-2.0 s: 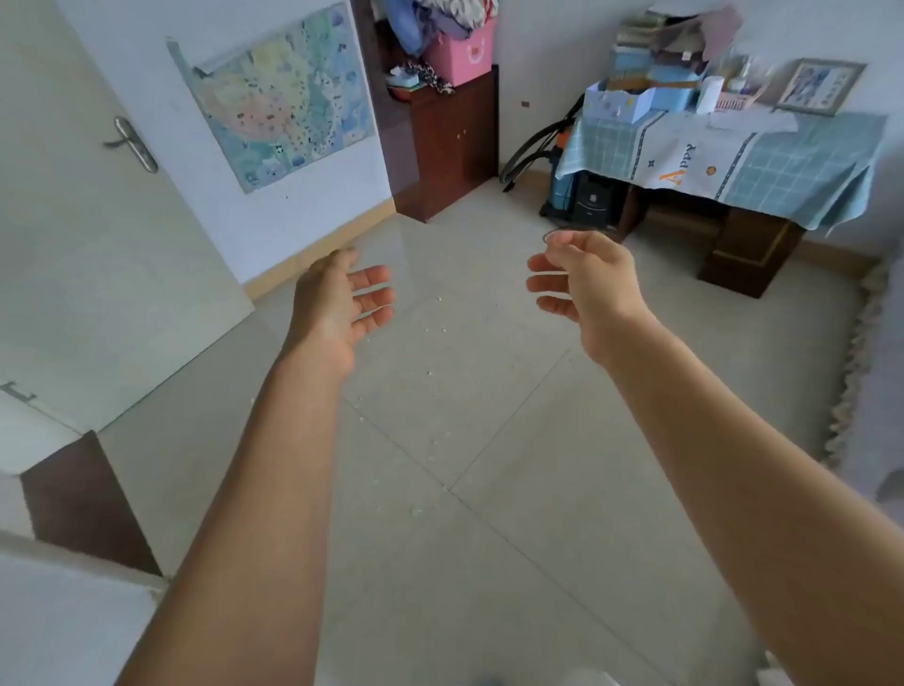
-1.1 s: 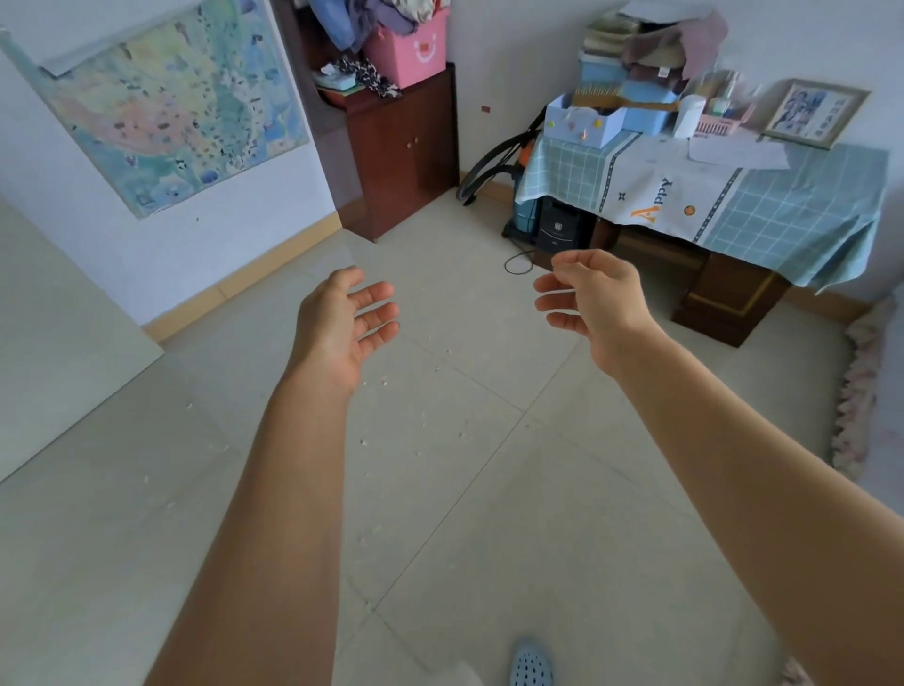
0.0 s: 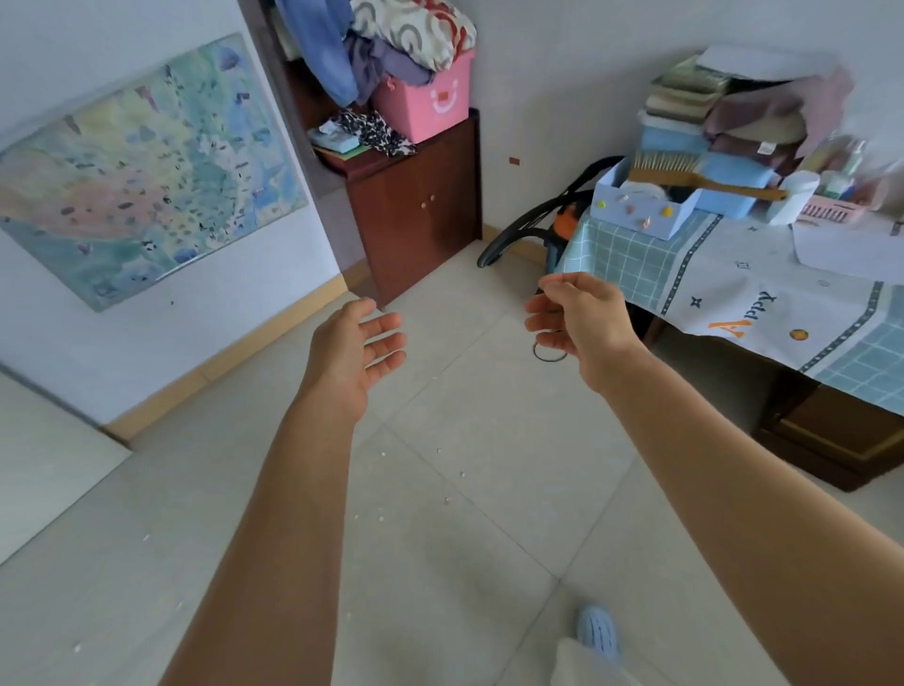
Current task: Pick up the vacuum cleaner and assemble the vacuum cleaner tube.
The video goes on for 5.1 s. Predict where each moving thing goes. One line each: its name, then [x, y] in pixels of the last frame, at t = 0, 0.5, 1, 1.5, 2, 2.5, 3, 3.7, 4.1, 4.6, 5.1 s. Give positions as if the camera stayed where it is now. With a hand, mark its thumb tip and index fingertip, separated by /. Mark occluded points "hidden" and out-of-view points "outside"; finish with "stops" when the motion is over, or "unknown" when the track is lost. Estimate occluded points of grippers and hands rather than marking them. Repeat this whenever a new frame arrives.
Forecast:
metal vacuum tube with black nozzle and hose: [544, 209] [544, 209] [544, 209] [544, 209] [544, 209] [544, 209] [554, 206] [523, 206] [485, 216] [449, 250] [438, 277]
left hand: [367, 300]/[383, 306] [485, 167]/[487, 174] [493, 127]/[495, 135] [487, 108]/[492, 114] [518, 120]/[522, 121] [544, 147]/[548, 154] [558, 170]/[558, 183] [537, 173]/[544, 176] [507, 178]/[511, 184] [467, 209]/[476, 208] [464, 231]/[462, 244]
right hand: [551, 285]/[539, 287] [608, 160]/[600, 164] [571, 124]/[566, 123] [536, 107]/[531, 104] [544, 119]/[540, 118] [577, 151]/[577, 151] [583, 178]/[585, 177] [552, 157]/[553, 156] [530, 162]/[528, 161] [497, 186]/[500, 186] [501, 193]/[511, 199]

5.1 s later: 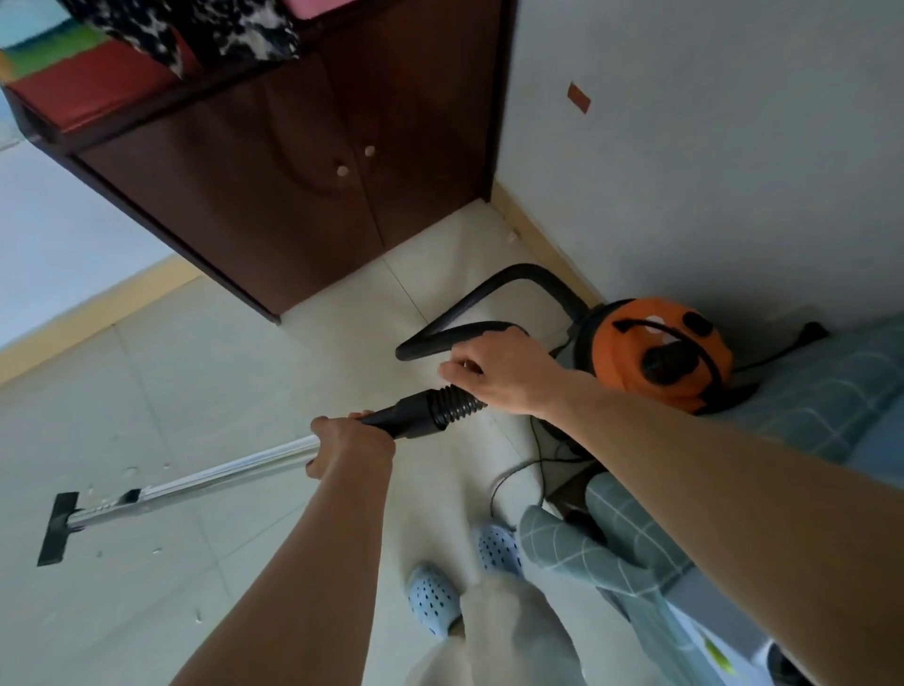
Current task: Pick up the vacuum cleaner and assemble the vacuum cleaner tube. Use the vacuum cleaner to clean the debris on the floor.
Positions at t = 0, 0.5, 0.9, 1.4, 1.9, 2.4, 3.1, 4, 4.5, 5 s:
orange and blue vacuum cleaner canister: [653, 359] [653, 359] [642, 364] [593, 368] [509, 373] [437, 394] [377, 416] [459, 342] stops
metal vacuum tube with black nozzle and hose: [275, 457] [345, 411] [332, 431] [304, 465] [235, 517] [216, 560] [182, 628] [158, 625] [160, 622] outside
left hand: [326, 413]/[329, 424] [416, 384]/[417, 390] [403, 405]/[399, 419] [368, 439]/[363, 451] [294, 491]/[295, 502] [266, 533]/[272, 543] [228, 601]/[231, 616] [191, 607]/[185, 627] [194, 606]/[191, 623] outside
right hand: [441, 359]/[469, 383] [601, 300]/[599, 308] [651, 380]/[675, 348] [591, 383]/[607, 352] [505, 394]/[504, 344] [454, 418]/[410, 385] [402, 406]/[354, 421] [326, 428]/[344, 378] [321, 416]/[350, 382] [324, 624]/[378, 612]

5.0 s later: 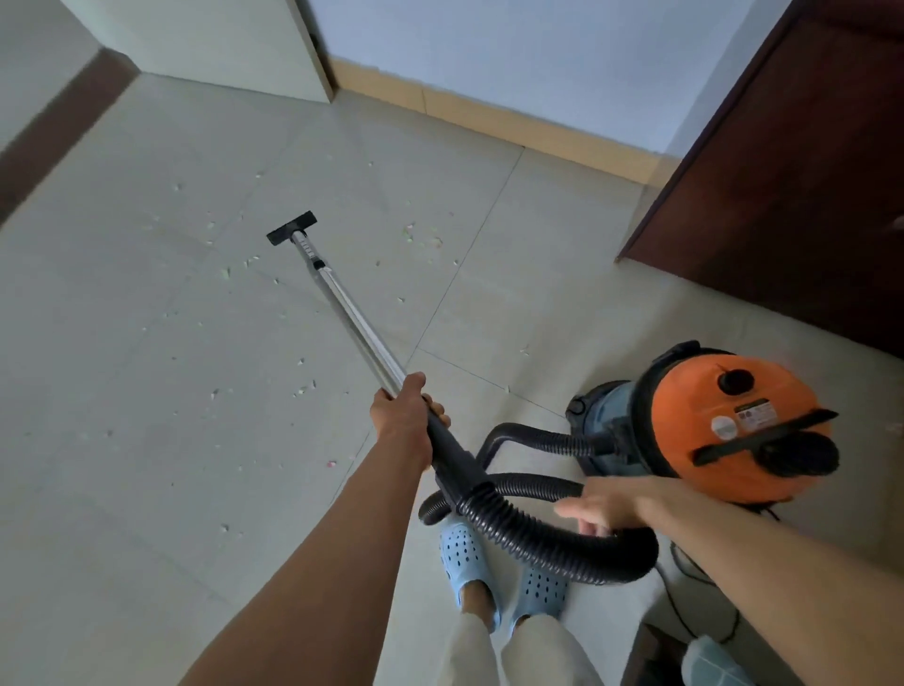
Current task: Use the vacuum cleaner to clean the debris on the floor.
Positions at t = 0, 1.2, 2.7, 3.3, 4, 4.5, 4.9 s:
metal vacuum tube with black nozzle and hose: [370, 344] outside outside outside outside outside outside
left hand: [428, 379]/[420, 389] [40, 411]/[47, 426] outside outside outside outside outside
right hand: [554, 505]/[583, 548] outside/[1, 519] outside outside outside outside outside

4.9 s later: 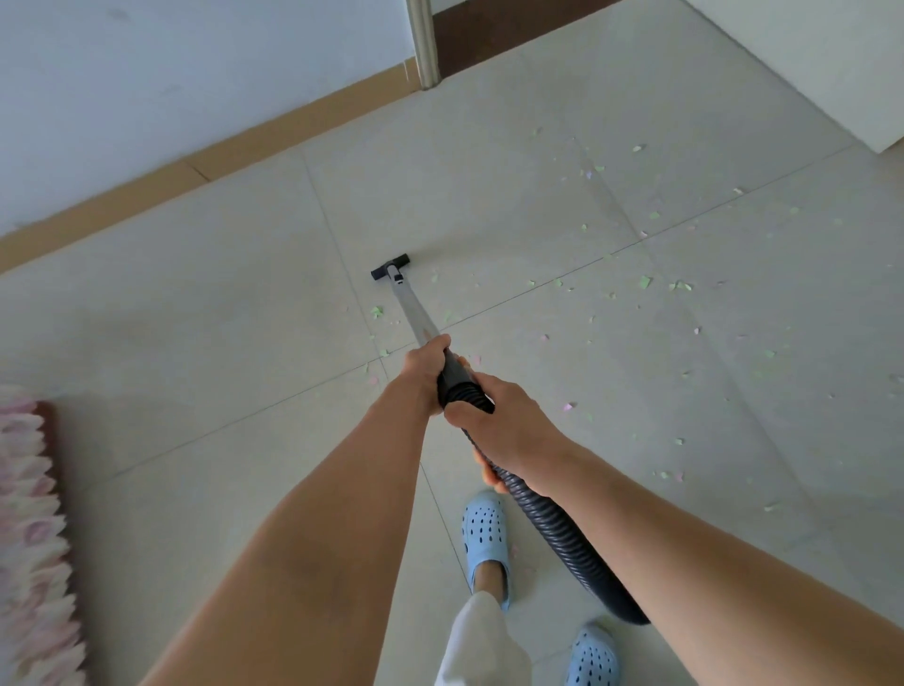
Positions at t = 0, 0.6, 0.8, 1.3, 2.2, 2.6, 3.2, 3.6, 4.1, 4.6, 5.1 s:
metal vacuum tube with black nozzle and hose: [422, 322] [487, 345] [505, 359] [545, 395] [466, 435] [355, 408] [359, 426] [388, 453] [414, 490] [401, 522] [419, 594]
left hand: [456, 345]/[457, 359] [511, 364]/[513, 379] [530, 376]/[530, 389] [565, 409]/[567, 428] [497, 443]/[494, 458] [391, 415]/[390, 431] [394, 428]/[394, 443] [427, 453]/[427, 469] [452, 491]/[453, 507] [446, 514]/[445, 525] [467, 563]/[461, 571]
right hand: [455, 412]/[452, 400] [518, 443]/[519, 418] [542, 462]/[539, 431] [588, 510]/[580, 487] [502, 561]/[494, 540] [380, 510]/[386, 491] [384, 528]/[396, 457] [421, 565]/[434, 488] [455, 621]/[460, 565] [447, 663]/[440, 638] outside

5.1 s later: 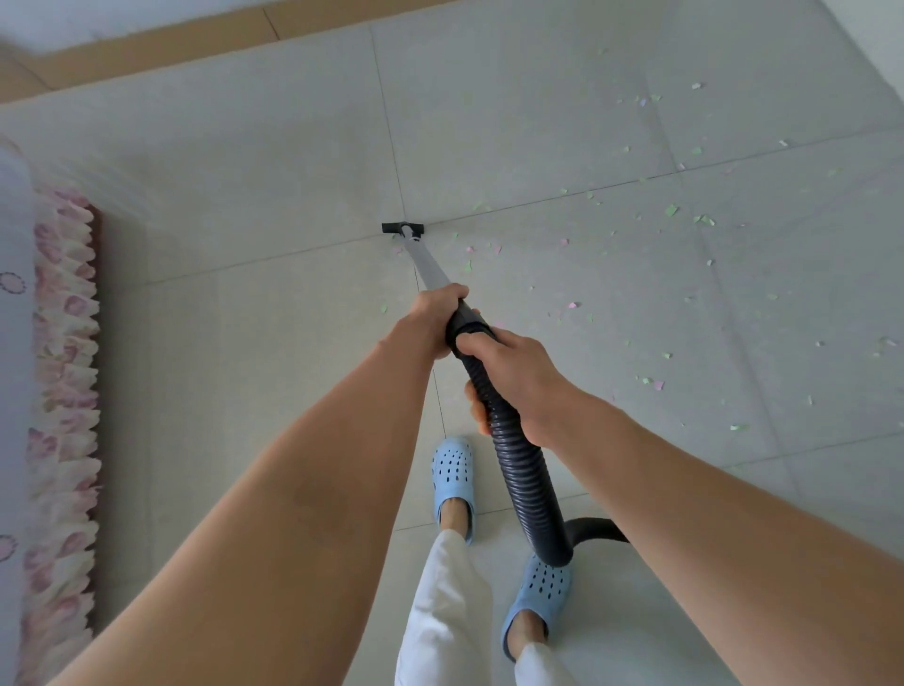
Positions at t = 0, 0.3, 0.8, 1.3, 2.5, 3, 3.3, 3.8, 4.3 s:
metal vacuum tube with black nozzle and hose: [431, 276] [424, 297] [419, 350] [346, 307] [423, 433] [478, 496] [506, 464] [476, 291] [485, 203]
left hand: [469, 296]/[462, 307] [458, 316]/[452, 327] [457, 371]/[454, 383] [385, 330]/[384, 340] [460, 439]/[459, 453] [513, 495]/[519, 513] [539, 466]/[541, 482] [502, 311]/[504, 325] [511, 229]/[511, 240]
right hand: [456, 344]/[456, 353] [444, 374]/[443, 378] [444, 446]/[443, 447] [357, 389]/[361, 390] [463, 537]/[462, 527] [540, 627]/[533, 613] [572, 581]/[564, 570] [513, 367]/[508, 360] [518, 263]/[515, 253]

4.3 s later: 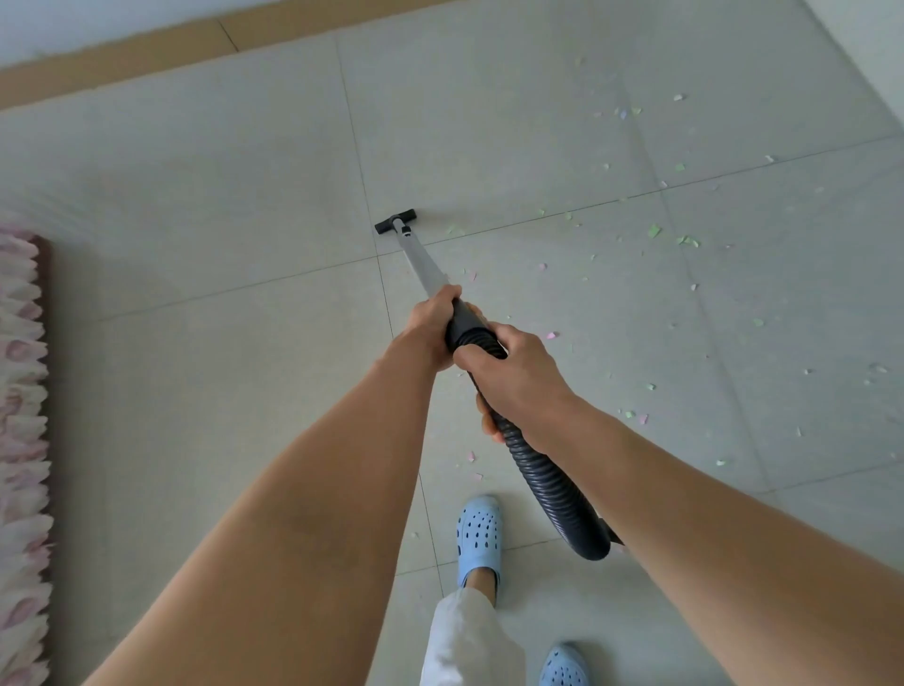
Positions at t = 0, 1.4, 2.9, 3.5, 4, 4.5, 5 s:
metal vacuum tube with black nozzle and hose: [431, 276] [490, 372] [548, 479] [529, 596] [554, 652] outside outside
left hand: [466, 296]/[465, 309] [520, 389]/[514, 400] [574, 482]/[567, 489] [560, 572]/[557, 584] [583, 634]/[589, 659] outside outside
right hand: [465, 355]/[465, 335] [523, 484]/[519, 475] [602, 621]/[590, 599] outside outside outside outside

